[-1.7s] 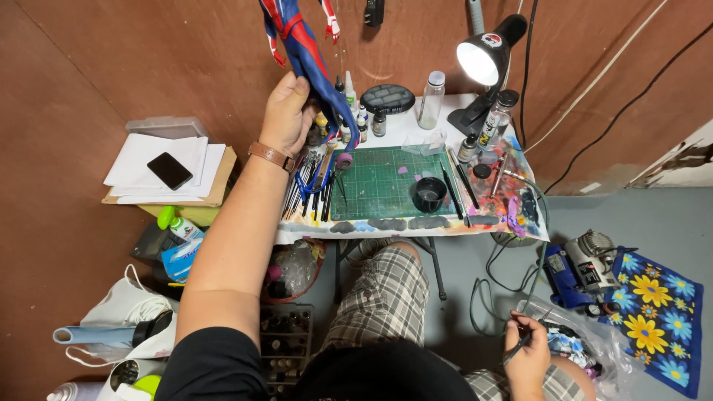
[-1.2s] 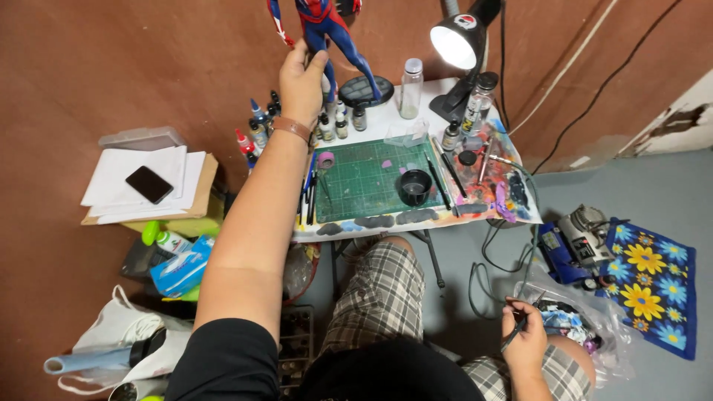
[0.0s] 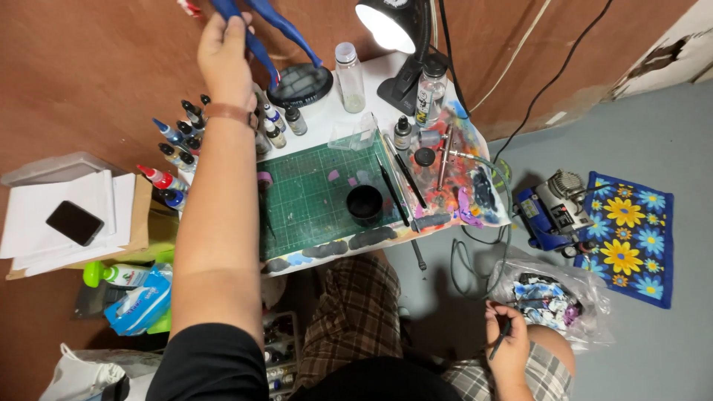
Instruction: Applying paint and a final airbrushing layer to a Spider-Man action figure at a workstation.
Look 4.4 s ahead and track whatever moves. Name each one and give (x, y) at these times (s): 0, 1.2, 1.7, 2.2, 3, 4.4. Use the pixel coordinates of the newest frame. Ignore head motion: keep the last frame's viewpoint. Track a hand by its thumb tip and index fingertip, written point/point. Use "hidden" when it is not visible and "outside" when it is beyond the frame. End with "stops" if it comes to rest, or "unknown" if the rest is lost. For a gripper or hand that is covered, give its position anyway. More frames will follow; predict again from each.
Spider-Man action figure: (243, 9) outside (262, 6) (262, 10) stops
left hand: (236, 20)/(243, 16) (200, 21)/(209, 34) (264, 32)/(248, 9) (266, 37)/(255, 16) (267, 41)/(254, 20) (266, 38)/(263, 19)

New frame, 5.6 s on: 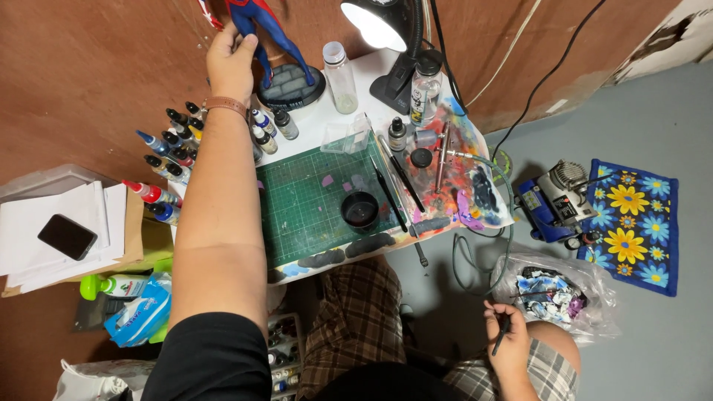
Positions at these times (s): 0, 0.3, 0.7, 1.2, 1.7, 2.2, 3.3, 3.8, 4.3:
Spider-Man action figure: (250, 13) (247, 16) (247, 18) (247, 20) (245, 20) (251, 19) (256, 33) (256, 33) hidden
thin dark paintbrush: (499, 331) (498, 330) (499, 330) (499, 330) (499, 328) (498, 330) (499, 329) (500, 332) (548, 357)
left hand: (253, 39)/(247, 16) (250, 38)/(241, 19) (252, 40)/(241, 19) (255, 44)/(242, 24) (253, 44)/(242, 22) (256, 44)/(244, 21) (259, 51)/(248, 30) (214, 70)/(202, 50) (155, 254)/(158, 246)
right hand: (490, 313)/(494, 309) (489, 311)/(493, 308) (489, 312)/(493, 308) (488, 311)/(492, 308) (489, 311)/(492, 308) (488, 312)/(492, 308) (487, 311)/(492, 307) (490, 310)/(494, 308) (538, 326)/(524, 309)

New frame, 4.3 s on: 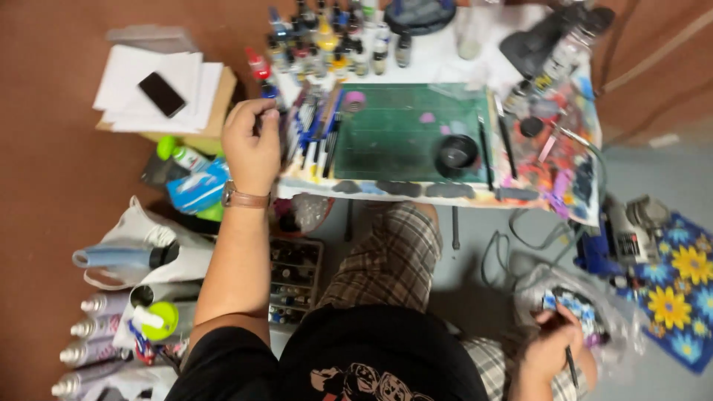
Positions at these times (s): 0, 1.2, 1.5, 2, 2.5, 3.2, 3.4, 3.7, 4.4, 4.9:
thin dark paintbrush: (568, 356) (584, 351) (531, 309) (523, 308) (533, 310) (548, 336) (519, 344) (504, 328) (500, 344) (494, 336)
white tissue: hidden hidden hidden hidden (146, 190) (380, 255) (441, 251) (478, 268) (464, 294) (453, 317)
left hand: (270, 113)/(274, 106) (345, 260)/(345, 250) (293, 247)/(296, 248) (197, 176)/(178, 177) (108, 201)/(120, 191) (370, 258)/(377, 252) (429, 251)/(436, 245) (461, 266)/(470, 258) (457, 286)/(452, 290) (449, 304)/(438, 305)
right hand: (571, 326)/(562, 307) (578, 332)/(578, 322) (525, 293)/(528, 292) (513, 294)/(512, 289) (527, 299)/(525, 305) (548, 323)/(550, 318) (513, 337)/(518, 329) (495, 317)/(501, 312) (497, 336)/(493, 332) (501, 342)/(492, 339)

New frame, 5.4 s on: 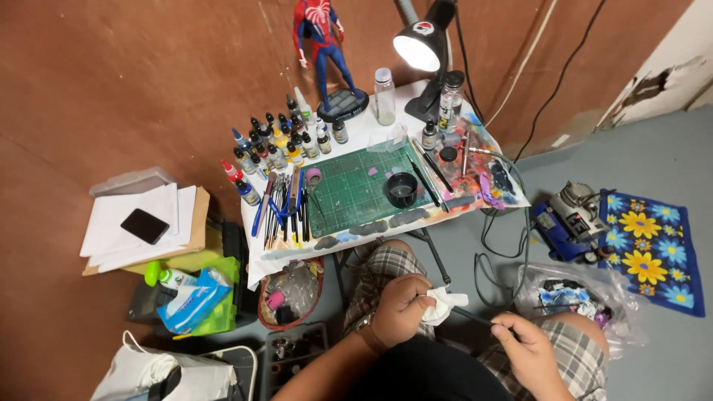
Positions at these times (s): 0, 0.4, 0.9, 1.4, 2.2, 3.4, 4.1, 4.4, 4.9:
thin dark paintbrush: (481, 321) (481, 306) (468, 308) (470, 317) (405, 251) (409, 250) (442, 277) (441, 280) (447, 279)
white tissue: (442, 304) (423, 276) (428, 282) (428, 286) (404, 301) (388, 306) hidden hidden hidden
blue and metal utility knife: (294, 192) (294, 192) (294, 192) (294, 192) (294, 192) (294, 192) (293, 182) (290, 184) (285, 177)
left hand: (432, 297)/(425, 301) (411, 270)/(415, 269) (420, 281)/(424, 274) (427, 279)/(424, 289) (416, 293)/(414, 291) (402, 298)/(403, 297) (297, 201)/(282, 199) (308, 202)/(288, 202) (295, 197)/(280, 196)
right hand: (496, 327)/(491, 326) (502, 320)/(500, 316) (479, 315)/(479, 315) (481, 324)/(482, 321) (415, 276)/(417, 253) (413, 276)/(417, 261) (449, 298)/(450, 285) (450, 302)/(452, 290) (454, 301)/(456, 289)

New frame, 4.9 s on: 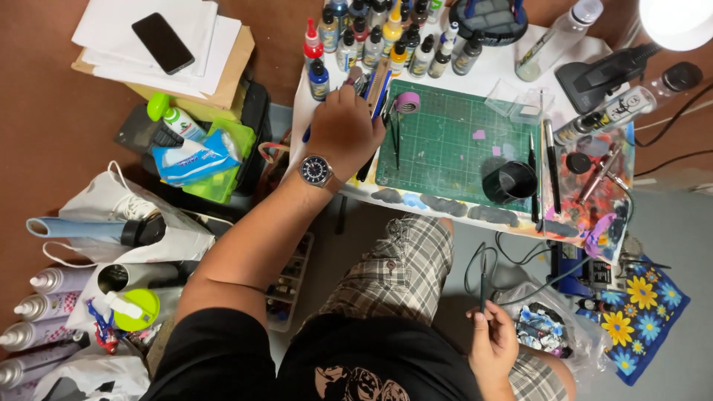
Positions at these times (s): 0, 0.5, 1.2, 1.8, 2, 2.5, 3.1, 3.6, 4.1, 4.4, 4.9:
thin dark paintbrush: (483, 290) (472, 284) (464, 282) (464, 280) (462, 279) (485, 288) (534, 305) (531, 314) (628, 355) (608, 368) (608, 377)
white tissue: hidden hidden (298, 120) (297, 118) (311, 121) hidden hidden (351, 99) stops
blue and metal utility knife: (378, 87) (348, 95) (329, 105) (321, 109) (335, 113) (373, 104) (366, 85) (372, 108) stops
clear plastic bottle: (556, 41) (556, 41) (556, 41) (556, 41) (556, 41) (556, 41) (556, 41) (556, 41) (556, 41) (568, 33) (563, 26)
left hand: (378, 120)/(359, 110) (348, 122)/(323, 120) (317, 140)/(301, 126) (315, 137)/(301, 128) (333, 140)/(314, 133) (382, 134)/(358, 119) (392, 128)/(378, 107) (529, 312)/(526, 305) (578, 190)/(577, 190) (567, 54)/(557, 10) (580, 35)/(561, 16)
right hand: (480, 316)/(487, 304) (470, 308)/(477, 297) (464, 303)/(469, 293) (465, 302)/(470, 291) (464, 302)/(469, 290) (489, 309)/(497, 297) (546, 343)/(544, 327) (543, 349)/(539, 330) (627, 395)/(643, 384) (613, 393)/(614, 374) (614, 396)/(610, 382)

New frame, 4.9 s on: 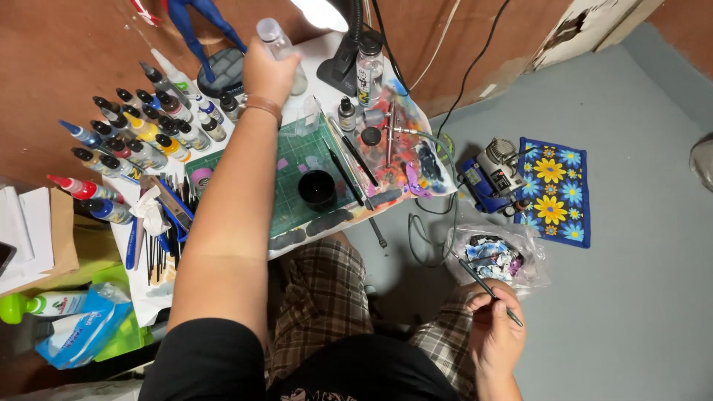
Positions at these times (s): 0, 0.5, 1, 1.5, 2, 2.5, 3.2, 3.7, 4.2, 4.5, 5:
thin dark paintbrush: (490, 292) (477, 283) hidden hidden hidden hidden (553, 367) (463, 343) (433, 333) (423, 340) (420, 336)
clear plastic bottle: (281, 53) (279, 115) (431, 293) (486, 331) (585, 314) (468, 304) (432, 294) (419, 309) (406, 307) (397, 314) (398, 311)
left hand: (298, 53)/(275, 47) (296, 133)/(280, 91) (425, 295)/(453, 275) (479, 332)/(516, 315) (384, 296)/(391, 272) (483, 329)/(483, 276) (430, 305)/(441, 272) (411, 315)/(424, 290) (394, 310)/(403, 286) (390, 316)/(397, 293) (393, 318)/(397, 292)
right hand: (500, 305)/(494, 294) (491, 294)/(484, 284) (466, 313)/(490, 289) (469, 330)/(495, 279) (556, 315)/(593, 310) (447, 319)/(473, 285) outside/(561, 368) (474, 349)/(472, 340) (437, 339)/(434, 324) (428, 348)/(426, 332) (426, 347)/(423, 335)

